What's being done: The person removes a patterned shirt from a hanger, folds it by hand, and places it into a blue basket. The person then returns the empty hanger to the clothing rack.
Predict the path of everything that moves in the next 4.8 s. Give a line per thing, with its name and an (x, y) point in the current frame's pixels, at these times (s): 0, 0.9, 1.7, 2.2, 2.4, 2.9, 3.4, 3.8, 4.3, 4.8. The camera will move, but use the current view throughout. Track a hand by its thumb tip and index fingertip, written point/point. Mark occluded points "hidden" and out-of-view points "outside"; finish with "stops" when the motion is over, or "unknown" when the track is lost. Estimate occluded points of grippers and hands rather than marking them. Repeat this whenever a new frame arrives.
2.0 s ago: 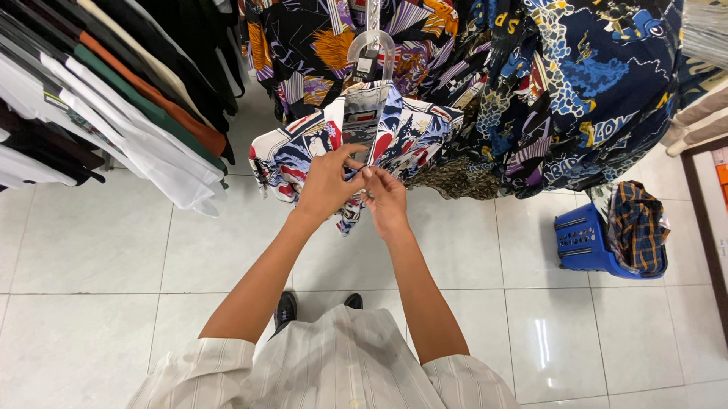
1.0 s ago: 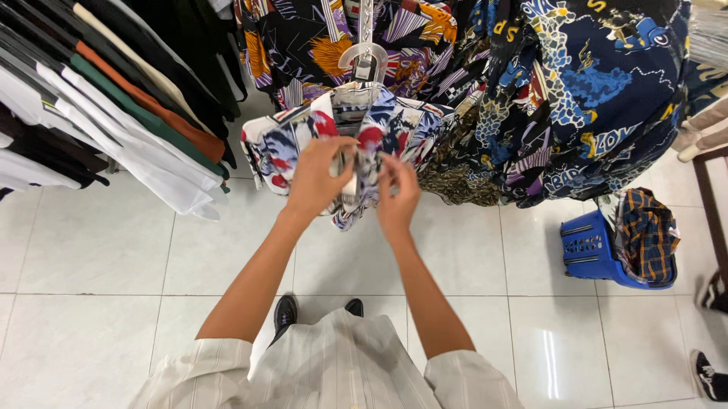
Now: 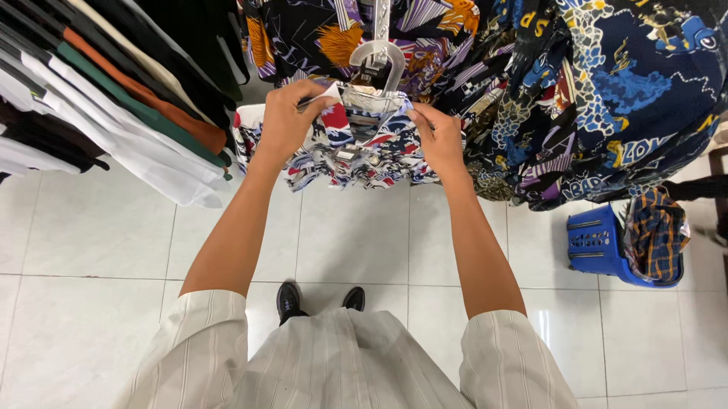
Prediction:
white, navy and red patterned shirt on a hanger: (350, 142) (352, 167) (356, 184) (363, 186) (367, 185) (373, 199) (356, 207) (343, 263) (346, 282) (336, 292)
left hand: (334, 98)/(332, 94) (295, 187)/(277, 189) (300, 230)/(273, 244) (317, 239)/(315, 239) (351, 234)/(332, 227) (360, 227)/(358, 230) (356, 253)/(354, 264) (350, 336)/(337, 326) (310, 318)/(314, 337) (330, 340)/(320, 361)
right hand: (414, 111)/(404, 105) (388, 229)/(405, 211) (404, 230)/(412, 235) (410, 232)/(414, 224) (405, 232)/(418, 231) (392, 238)/(413, 237) (370, 251)/(370, 254) (379, 308)/(385, 292) (385, 317)/(389, 305) (347, 343)/(352, 334)

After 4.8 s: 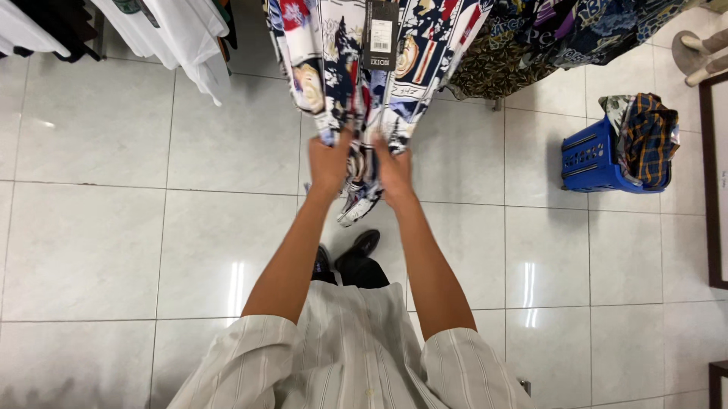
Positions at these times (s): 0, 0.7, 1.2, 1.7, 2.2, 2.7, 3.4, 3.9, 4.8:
white, navy and red patterned shirt on a hanger: (364, 74) (369, 94) (377, 134) (381, 149) (386, 170) (380, 184) (392, 174) (384, 146) (369, 111)
left hand: (358, 127)/(348, 149) (356, 158)/(349, 183) (361, 195)/(346, 219) (348, 206)/(344, 227) (346, 226)/(345, 244) (342, 253)/(340, 273) (301, 253)/(314, 258) (290, 223)/(286, 237) (262, 171)/(261, 170)
right hand: (374, 135)/(376, 138) (377, 153)/(380, 163) (389, 193)/(389, 198) (408, 212)/(407, 216) (425, 224)/(426, 234) (423, 244)/(427, 259) (484, 230)/(475, 224) (466, 215)/(471, 216) (482, 185)/(481, 177)

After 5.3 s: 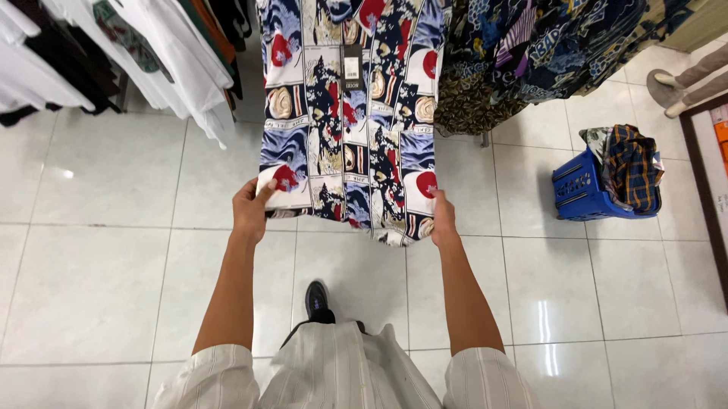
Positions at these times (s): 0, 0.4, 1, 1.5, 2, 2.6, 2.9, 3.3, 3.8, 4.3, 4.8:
white, navy and red patterned shirt on a hanger: (348, 119) (344, 106) (343, 119) (346, 104) (343, 125) (348, 127) (347, 119) (342, 134) (343, 130) (340, 46) (340, 46)
left hand: (277, 179)/(272, 177) (230, 164)/(241, 167) (248, 191)/(253, 198) (245, 163)/(251, 162) (239, 170)/(242, 167) (249, 169)/(252, 169) (224, 139)/(228, 142) (245, 185)/(244, 185) (264, 242)/(259, 241) (267, 271)/(265, 281) (336, 155)/(332, 159)
right hand: (423, 184)/(421, 191) (444, 176)/(440, 181) (415, 195)/(411, 196) (435, 181)/(432, 177) (438, 188)/(436, 186) (436, 184)/(429, 190) (467, 168)/(453, 160) (425, 204)/(426, 203) (407, 268)/(403, 270) (410, 286)/(404, 286) (428, 24)/(444, 9)

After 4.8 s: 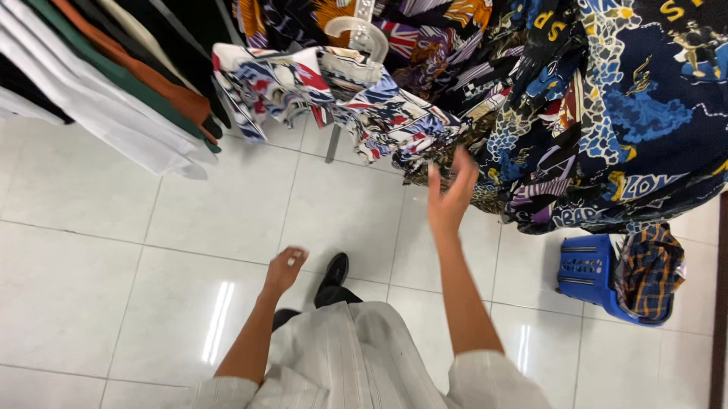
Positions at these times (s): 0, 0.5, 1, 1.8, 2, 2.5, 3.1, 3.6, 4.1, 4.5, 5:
white, navy and red patterned shirt on a hanger: (341, 100) (320, 116) (328, 155) (351, 163) (351, 164) (345, 167) (363, 195) (365, 208) (363, 211) (361, 220) (369, 229)
left hand: (307, 255)/(304, 253) (340, 182)/(353, 199) (304, 208)/(329, 209) (335, 257)/(348, 255) (375, 261)/(370, 251) (398, 254)/(379, 260) (364, 291)/(369, 303) (366, 319)/(369, 323) (353, 328)/(366, 345) (381, 323)/(388, 345) (379, 342)/(385, 364)
right hand: (432, 166)/(457, 150) (374, 180)/(376, 179) (352, 219)/(351, 229) (405, 233)/(395, 251) (397, 242)/(413, 270) (395, 264)/(420, 279) (414, 265)/(430, 289) (424, 285)/(435, 314) (418, 306)/(432, 330) (401, 337)/(416, 360) (411, 347)/(426, 372)

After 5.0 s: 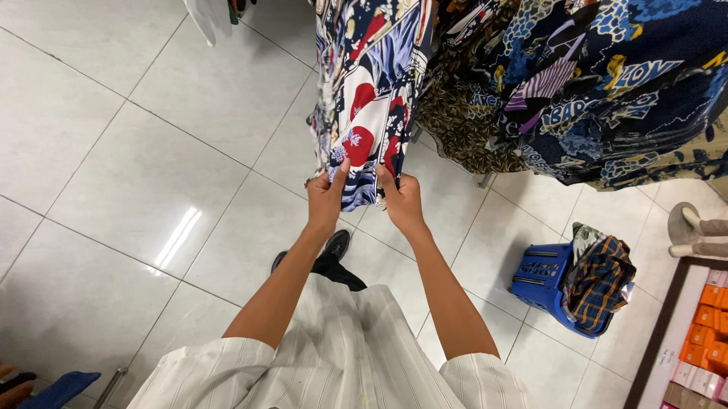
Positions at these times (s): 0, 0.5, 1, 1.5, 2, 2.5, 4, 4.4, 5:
white, navy and red patterned shirt on a hanger: (367, 91) (369, 95) (371, 98) (376, 96) (397, 81) outside outside outside outside
left hand: (347, 162)/(345, 188) (332, 163)/(332, 189) (324, 164)/(328, 187) (343, 187)/(337, 195) (395, 202)/(385, 206) (369, 162)/(365, 160) outside/(289, 2) outside outside
right hand: (377, 167)/(383, 198) (384, 170)/(387, 203) (391, 179)/(390, 207) (405, 184)/(402, 206) (465, 161)/(449, 166) (498, 201)/(486, 203) (307, 56)/(298, 51) (306, 72)/(305, 71) (244, 30)/(225, 27)

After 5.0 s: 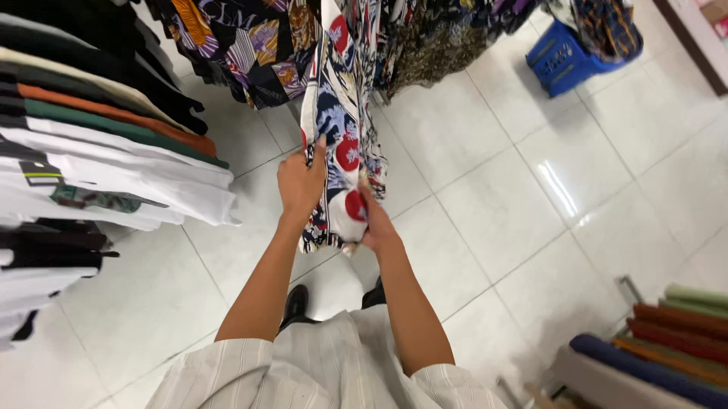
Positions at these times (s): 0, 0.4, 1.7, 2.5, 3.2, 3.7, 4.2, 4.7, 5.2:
white, navy and red patterned shirt on a hanger: (341, 131) (331, 115) (322, 126) (308, 151) (313, 156) (318, 163) (310, 119) (311, 51) (332, 36)
left hand: (322, 138)/(308, 177) (313, 147)/(302, 181) (301, 209)/(295, 248) (259, 213)/(259, 249) (263, 237)/(259, 265) (281, 271)/(281, 273) (264, 262)/(270, 264) (257, 232)/(257, 226) (295, 51)/(269, 18)
right hand: (364, 177)/(343, 191) (337, 165)/(330, 182) (322, 217)/(310, 238) (324, 226)/(318, 232) (336, 242)/(327, 259) (333, 238)/(328, 242) (352, 240)/(352, 240) (375, 168)/(377, 170) outside

